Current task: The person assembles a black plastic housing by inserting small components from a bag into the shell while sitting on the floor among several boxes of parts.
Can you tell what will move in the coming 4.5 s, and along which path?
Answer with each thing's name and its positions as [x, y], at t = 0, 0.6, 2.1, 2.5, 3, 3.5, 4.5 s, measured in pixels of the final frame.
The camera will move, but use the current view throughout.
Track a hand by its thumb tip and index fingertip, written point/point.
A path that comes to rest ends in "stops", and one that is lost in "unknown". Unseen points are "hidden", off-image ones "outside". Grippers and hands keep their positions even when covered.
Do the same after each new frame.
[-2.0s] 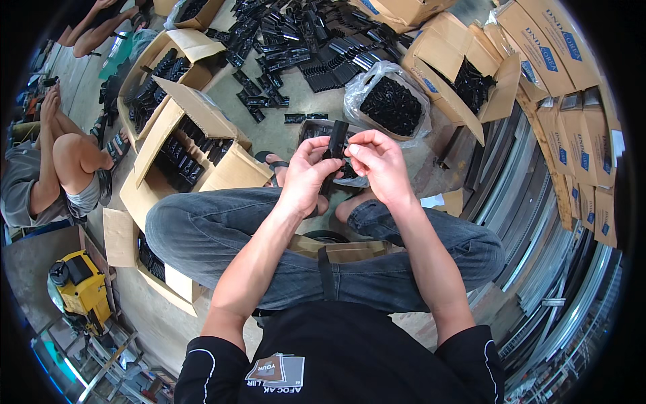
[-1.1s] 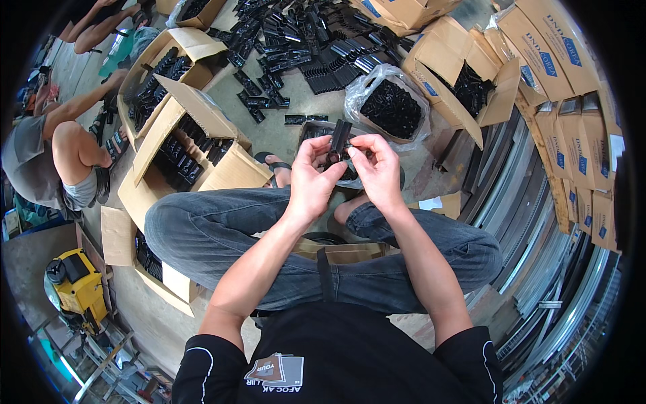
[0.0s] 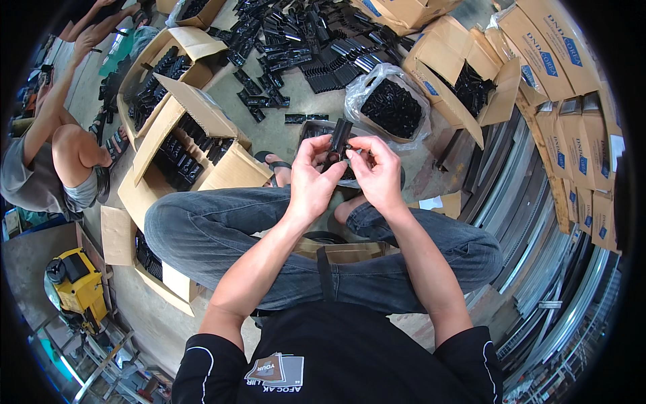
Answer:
black plastic housing: [338, 143] [341, 144] [341, 141] [343, 143] [339, 153] [343, 147] [353, 158]
left hand: [345, 164]/[331, 139] [347, 165]/[333, 139] [347, 164]/[334, 139] [346, 165]/[336, 140] [338, 162]/[336, 140] [349, 165]/[337, 141] [360, 167]/[356, 152]

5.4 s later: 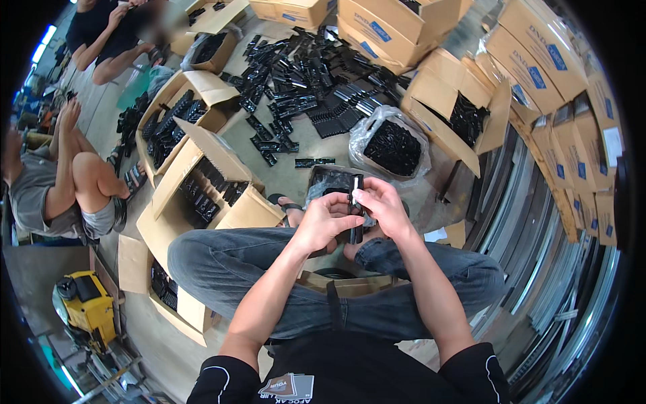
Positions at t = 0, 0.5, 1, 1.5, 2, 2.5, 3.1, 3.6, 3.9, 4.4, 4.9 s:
black plastic housing: [356, 207] [354, 207] [362, 198] [363, 194] [350, 192] [351, 193] [348, 194] [344, 197] [345, 199] [340, 197] [340, 194]
left hand: [360, 220]/[357, 202] [358, 219]/[354, 201] [365, 228]/[361, 218] [364, 226]/[361, 215] [356, 217]/[354, 212] [355, 218]/[350, 205] [333, 212]/[328, 195] [325, 212]/[322, 199] stops
right hand: [356, 192]/[354, 189] [353, 192]/[351, 191] [365, 181]/[363, 183] [375, 176]/[368, 180] [391, 164]/[393, 164] [383, 166]/[388, 164] [381, 165]/[389, 165] [384, 165]/[388, 163] [384, 163]/[387, 162] [385, 164]/[390, 161] [391, 158]/[396, 159]

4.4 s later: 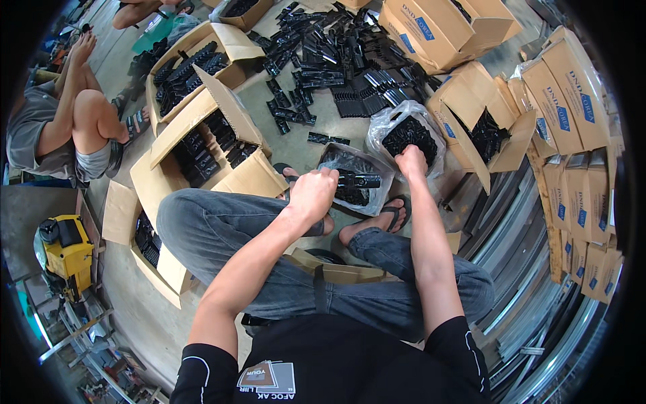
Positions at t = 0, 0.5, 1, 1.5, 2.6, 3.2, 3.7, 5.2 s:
right hand: [400, 158]/[404, 156] [406, 154]/[410, 156] [406, 141]/[403, 134] [356, 183]/[358, 177] [350, 185]/[353, 181] [351, 187]/[355, 179] [349, 184]/[354, 182] [350, 184]/[353, 176]

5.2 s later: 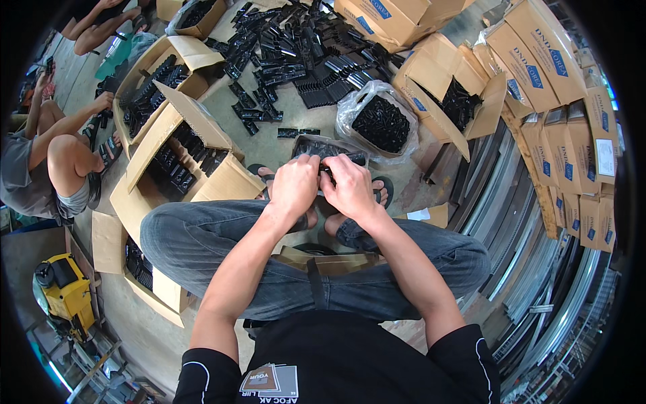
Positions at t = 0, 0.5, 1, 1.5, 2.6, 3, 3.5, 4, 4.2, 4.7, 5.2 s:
black plastic housing: [326, 166] [326, 161] [343, 155] [343, 161] [321, 140] [320, 139] [323, 140] [324, 139] stops
left hand: [314, 175]/[312, 168] [317, 174]/[316, 155] [330, 173]/[326, 153] [335, 181]/[327, 162] [301, 135]/[331, 158] [301, 135]/[328, 155] [306, 139]/[325, 165] [305, 139]/[324, 165] [307, 138]/[323, 166] [312, 141]/[326, 167] [311, 142]/[326, 169]
right hand: [325, 173]/[327, 164] [332, 171]/[326, 158] [375, 126]/[370, 136] [360, 131]/[360, 151] [345, 150]/[343, 150] [334, 158]/[334, 149] [328, 164]/[333, 156] [331, 163]/[335, 154] [331, 163]/[335, 156] stops

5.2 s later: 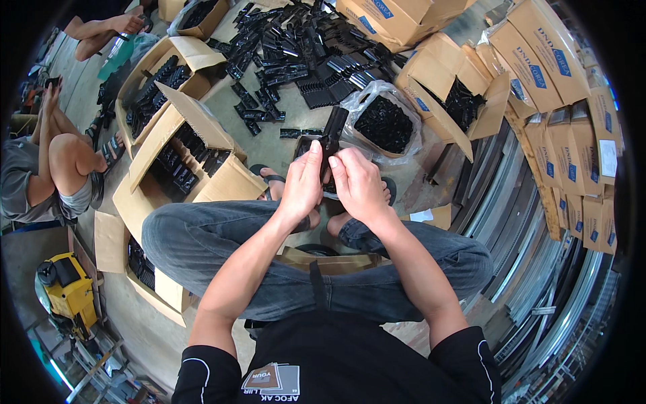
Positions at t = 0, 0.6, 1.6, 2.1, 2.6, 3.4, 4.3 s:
left hand: [313, 143]/[328, 170] [312, 140]/[331, 167] [307, 139]/[337, 161] [308, 140]/[336, 164] [311, 141]/[337, 167] [317, 136]/[338, 166] [185, 161]/[195, 175]
right hand: [333, 162]/[339, 160] [330, 164]/[338, 163] [328, 169]/[339, 165] [327, 170]/[336, 162] [331, 171]/[337, 164] [342, 163]/[347, 162] [357, 182]/[361, 185]

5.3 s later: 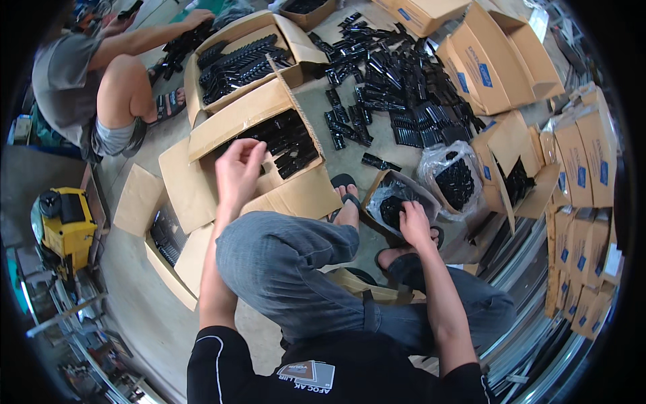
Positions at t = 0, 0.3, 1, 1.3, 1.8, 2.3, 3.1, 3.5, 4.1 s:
pair of black plastic housings: hidden hidden [354, 123] [354, 123] [342, 117] [337, 105] [339, 103] [434, 183] [422, 201]
left hand: [262, 145]/[259, 145] [276, 116]/[269, 106] [359, 135]/[348, 138] [360, 123]/[338, 122] [350, 127]/[336, 129] [351, 115]/[345, 120] [347, 113]/[344, 116] [440, 195]/[431, 198] [430, 195]/[422, 204]
right hand: [401, 213]/[404, 206] [393, 216]/[402, 203] [388, 218]/[395, 216] [388, 213]/[392, 217] [387, 213]/[391, 218] [390, 212]/[393, 218] [392, 203]/[396, 210] [458, 167]/[439, 166] [446, 186]/[432, 198]

